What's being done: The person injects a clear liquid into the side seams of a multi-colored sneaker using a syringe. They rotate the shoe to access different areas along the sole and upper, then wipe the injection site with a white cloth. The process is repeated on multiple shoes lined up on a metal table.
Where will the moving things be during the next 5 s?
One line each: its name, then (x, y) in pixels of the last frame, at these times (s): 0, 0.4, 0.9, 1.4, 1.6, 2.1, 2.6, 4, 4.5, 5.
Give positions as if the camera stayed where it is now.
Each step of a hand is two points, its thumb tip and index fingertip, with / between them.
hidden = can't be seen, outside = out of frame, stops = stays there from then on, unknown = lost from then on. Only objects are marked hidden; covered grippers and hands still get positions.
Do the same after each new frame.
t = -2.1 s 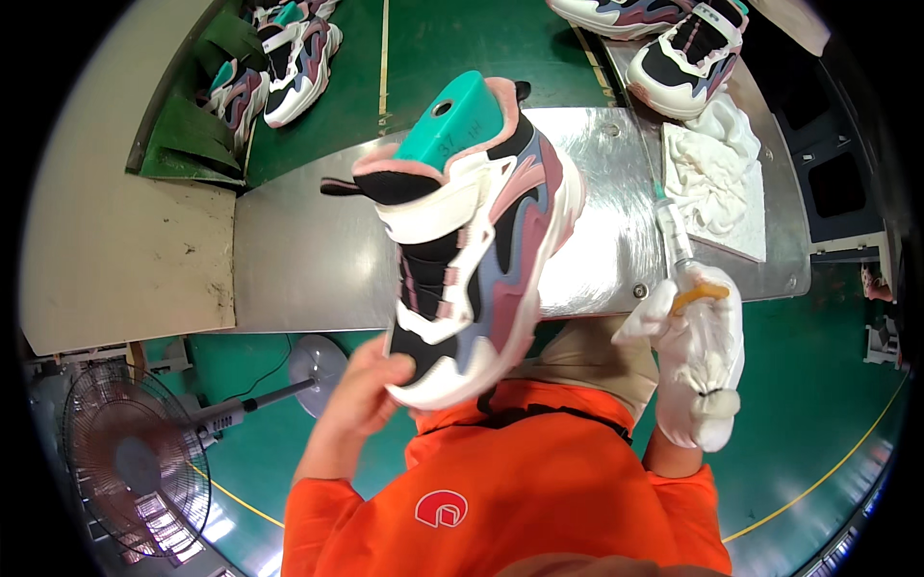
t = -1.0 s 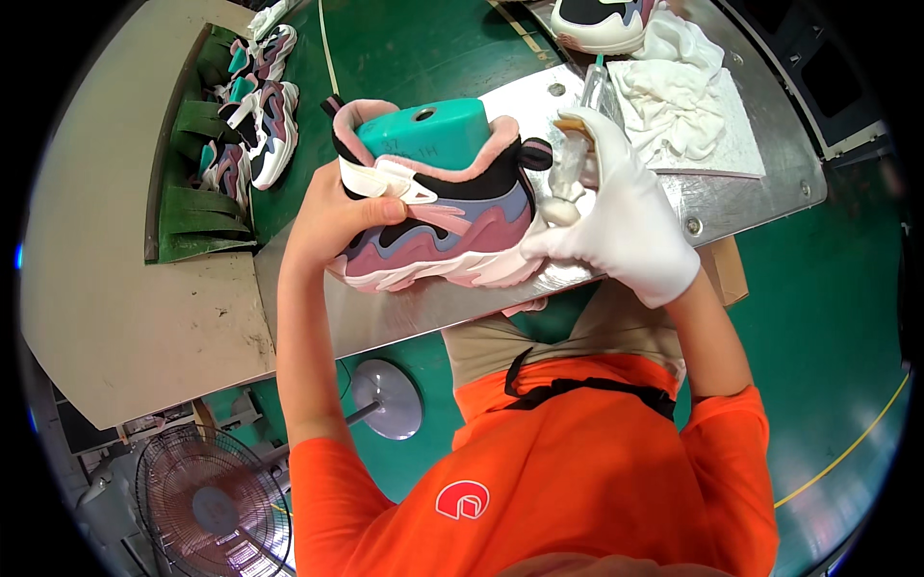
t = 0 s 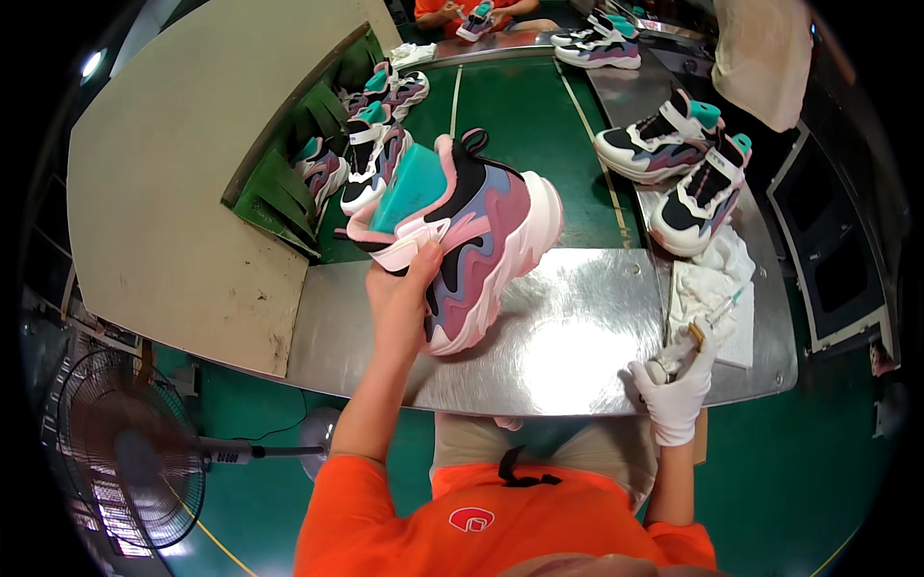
multi-colored sneaker with teal last: (459, 245) (439, 178) (492, 278) (498, 299) (499, 299) (490, 278) (453, 157) (412, 198) stops
multi-colored sneaker with teal last: (657, 146) (657, 146) (657, 146) (657, 146) (657, 146) (657, 146) (657, 146) (657, 146) (506, 357) (507, 375)
clear syringe with green tip: (699, 332) (712, 342) (617, 293) (602, 261) (596, 260) (692, 291) (697, 333) (701, 341) (679, 351) (507, 311)
left hand: (431, 246)/(418, 226) (436, 158)/(420, 146) (503, 244)/(467, 228) (508, 259)/(450, 248) (506, 256)/(448, 247) (485, 235)/(445, 232) (460, 138)/(410, 137) (557, 432)/(576, 398) (444, 397)/(450, 381) (459, 415)/(462, 407)
right hand: (637, 370)/(694, 324) (656, 368)/(716, 329) (576, 350)/(586, 274) (564, 322)/(572, 253) (565, 327)/(565, 267) (621, 343)/(666, 278) (630, 374)/(693, 326) (655, 375)/(703, 322) (708, 373)/(688, 355) (638, 290)/(517, 304)

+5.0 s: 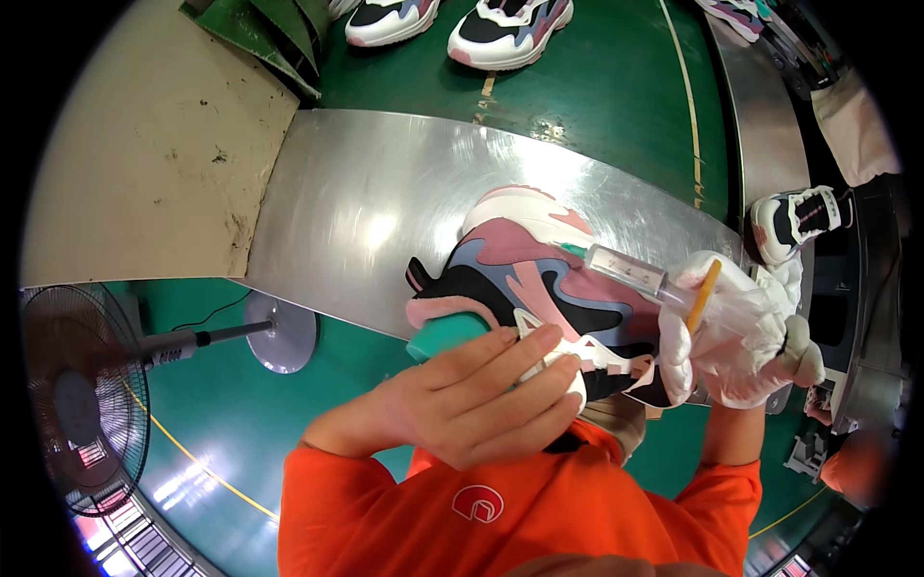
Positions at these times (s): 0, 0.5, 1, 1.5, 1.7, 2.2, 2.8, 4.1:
clear syringe with green tip: (661, 286) (653, 281) (669, 288) (701, 310) (711, 316) (734, 339) (748, 356) (742, 387)
left hand: (546, 396)/(566, 398) (552, 402)/(569, 396) (553, 405)/(564, 403) (558, 406)/(565, 399) (554, 404)/(557, 397) (543, 389)/(563, 392) (539, 378)/(562, 380) (569, 403)/(573, 396)
right hand: (829, 379)/(662, 272) (816, 377)/(681, 289) (767, 353)/(678, 279) (831, 406)/(708, 297) (832, 395)/(714, 300) (838, 432)/(742, 335) (835, 431)/(750, 350) (793, 476)/(742, 382)

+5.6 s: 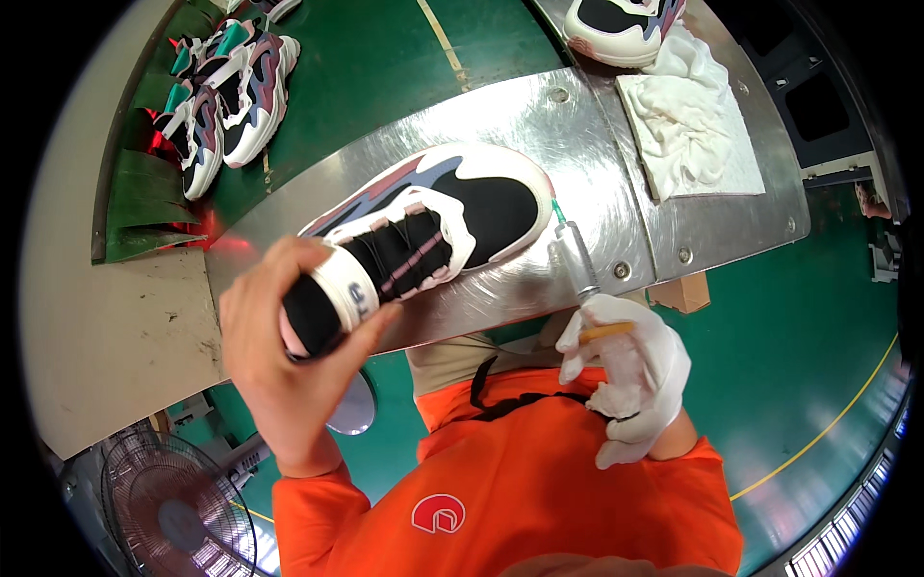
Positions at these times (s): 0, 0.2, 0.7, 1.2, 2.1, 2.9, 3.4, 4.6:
multi-colored sneaker with teal last: (419, 238) (407, 224) (405, 209) (404, 207) (305, 309) (352, 278) (348, 270) (410, 266)
clear syringe with green tip: (589, 288) (573, 286) (557, 290) (555, 287) (679, 213) (535, 51) (470, 39) (532, 154)
left hand: (365, 312)/(313, 251) (364, 276)/(309, 218) (363, 252)/(319, 192) (352, 279)/(320, 180) (195, 254)/(230, 76) (258, 175)/(294, 49) (270, 175)/(299, 49) (249, 193)/(277, 113)
right hand: (589, 456)/(594, 328) (567, 435)/(569, 306) (542, 421)/(544, 313) (539, 415)/(547, 311) (653, 304)/(673, 189) unknown

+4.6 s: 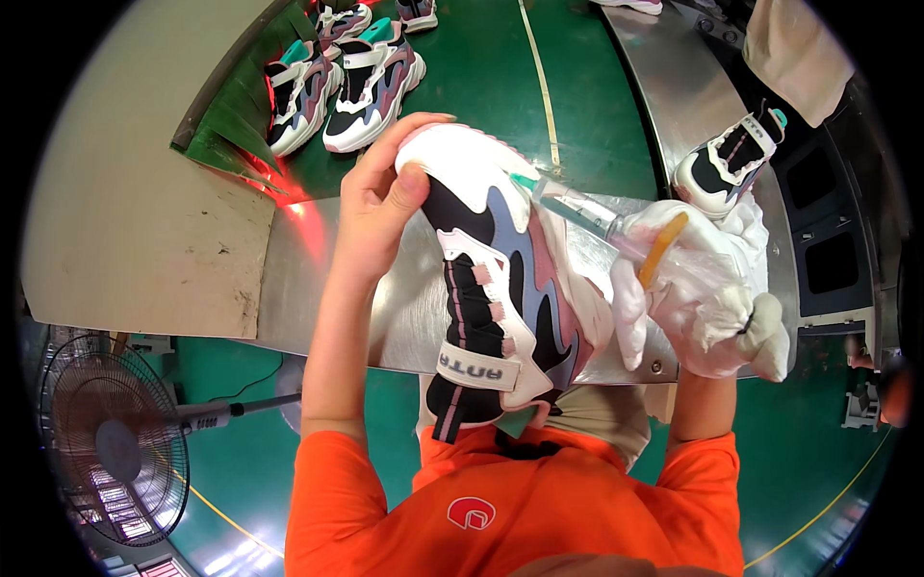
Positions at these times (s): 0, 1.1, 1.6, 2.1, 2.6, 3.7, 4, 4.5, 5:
multi-colored sneaker with teal last: (502, 281) (497, 307) (494, 303) (478, 307) (482, 295) (436, 304) (443, 304) (453, 304) (463, 305)
clear syringe with green tip: (618, 231) (654, 341) (671, 358) (671, 354) (671, 354) (648, 347) stops
left hand: (421, 166)/(442, 123) (400, 178)/(423, 144) (391, 168)/(415, 150) (369, 170)/(399, 166) (388, 163)/(419, 176) (350, 325)/(359, 314) (359, 346)/(367, 331) (366, 343)/(378, 333) (389, 365)/(404, 356)
right hand: (751, 306)/(640, 225) (766, 402)/(668, 352) (766, 417)/(686, 367) (756, 416)/(689, 369) (746, 428)/(676, 356) (705, 457)/(661, 371) (693, 462)/(668, 407) (680, 467)/(657, 422) (671, 480)/(640, 359)

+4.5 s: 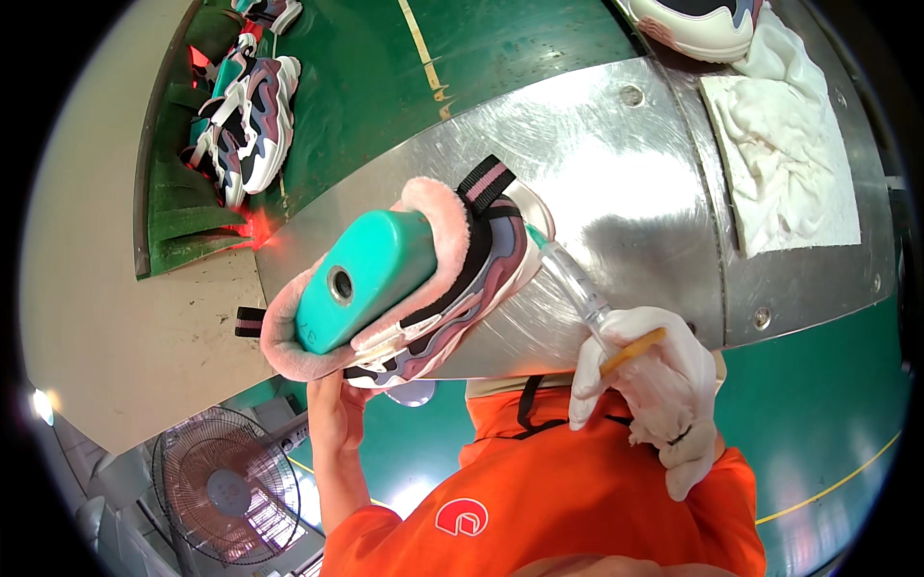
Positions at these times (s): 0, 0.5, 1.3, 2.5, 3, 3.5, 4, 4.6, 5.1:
multi-colored sneaker with teal last: (414, 277) (414, 279) (451, 298) (444, 264) (410, 264) (419, 279) (350, 150) (348, 74) (348, 74)
multi-colored sneaker with teal last: (693, 25) (693, 25) (693, 25) (693, 25) (693, 25) (693, 25) (693, 25) (693, 25) outside
clear syringe with green tip: (595, 312) (592, 319) (572, 335) (692, 322) (653, 189) (515, 72) (761, 222) (787, 220) (792, 209)
left hand: (327, 353)/(349, 332) (341, 371)/(374, 349) (447, 445)/(462, 406) (371, 366)/(350, 333) (359, 298)/(317, 170) (361, 332)/(322, 187) (291, 161)/(272, 117) outside (653, 77)/(557, 8)
right hand: (655, 496)/(627, 423) (634, 515)/(587, 329) (602, 550)/(573, 294) (599, 484)/(691, 308) (595, 346)/(633, 181) (558, 219)/(504, 87) (649, 302)/(761, 200) (690, 285)/(784, 202) (715, 249)/(788, 180)

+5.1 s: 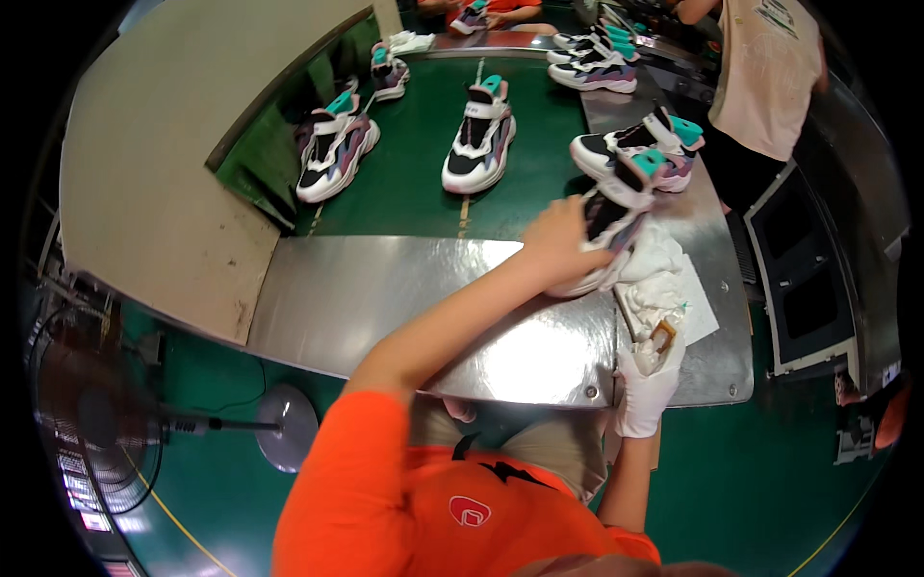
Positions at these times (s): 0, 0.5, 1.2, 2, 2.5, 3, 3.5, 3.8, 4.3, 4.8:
multi-colored sneaker with teal last: (612, 219) (446, 297) (428, 358) (438, 358) (444, 358) (450, 360) (457, 364) (460, 367) (484, 366) (490, 361)
clear syringe with green tip: (663, 335) (668, 319) (496, 319) (488, 315) (518, 325) (550, 335) (592, 345) (612, 358) (645, 370) (651, 394)
left hand: (607, 260)/(577, 209) (502, 419)/(522, 367) (424, 421)/(430, 415) (425, 421)/(436, 420) (418, 420)/(438, 417) (416, 414)/(434, 416) (418, 414)/(431, 416) (415, 408)/(428, 409) (435, 406)/(443, 400) (456, 412)/(448, 400)
right hand: (613, 352)/(664, 322) (619, 341)/(665, 303) (634, 355)/(516, 322) (529, 287)/(518, 327) (589, 335)/(540, 332) (665, 386)/(566, 337) (723, 387)/(601, 354) (750, 401)/(617, 361) (758, 396)/(650, 374) (728, 465)/(652, 393)

